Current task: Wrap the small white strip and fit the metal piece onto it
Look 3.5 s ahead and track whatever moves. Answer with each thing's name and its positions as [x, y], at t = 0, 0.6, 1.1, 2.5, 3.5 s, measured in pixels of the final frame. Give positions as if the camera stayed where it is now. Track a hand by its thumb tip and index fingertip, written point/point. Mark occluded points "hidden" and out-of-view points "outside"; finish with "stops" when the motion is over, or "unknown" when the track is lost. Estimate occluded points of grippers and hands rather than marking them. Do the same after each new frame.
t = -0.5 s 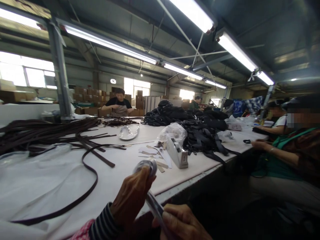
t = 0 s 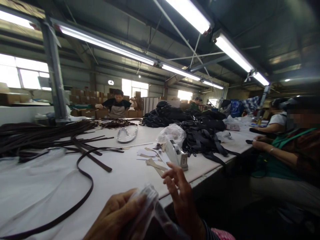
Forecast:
coiled strap in white translucent wrap: [146, 203] [141, 159] [137, 153] [138, 192] [135, 183]
left hand: [148, 191]/[146, 217] [144, 153]/[148, 158] [144, 159]/[139, 164] [139, 203]/[140, 190] [132, 196]/[136, 189]
right hand: [167, 177]/[165, 165] [145, 195]/[139, 197] [145, 167]/[145, 183] [149, 197]/[139, 190] [143, 186]/[143, 185]

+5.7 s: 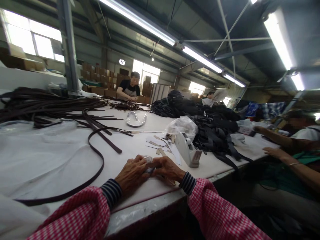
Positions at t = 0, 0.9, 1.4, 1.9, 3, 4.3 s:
coiled strap in white translucent wrap: [149, 165] [141, 160] [145, 158] [144, 160] [144, 163] [141, 162]
small paper strip with tan backing: [170, 181] [154, 160] [142, 158] [142, 157] hidden hidden
left hand: [148, 174]/[155, 168] [140, 153]/[141, 160] [144, 156]/[139, 163] [144, 166]/[139, 169] [144, 173]/[142, 165] [146, 172]/[146, 170]
right hand: [151, 174]/[151, 171] [144, 163]/[145, 170] [146, 164]/[146, 167] [151, 171]/[146, 175] [142, 167]/[146, 169] [145, 168]/[146, 169]

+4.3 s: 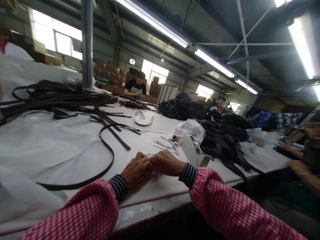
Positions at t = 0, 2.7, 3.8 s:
coiled strap in white translucent wrap: [150, 161] [147, 155] [145, 153]
left hand: [153, 172]/[153, 170] [149, 154]/[146, 160] [148, 155]/[145, 158]
right hand: [153, 168]/[154, 169] [209, 166]/[215, 173] [149, 153]/[153, 160]

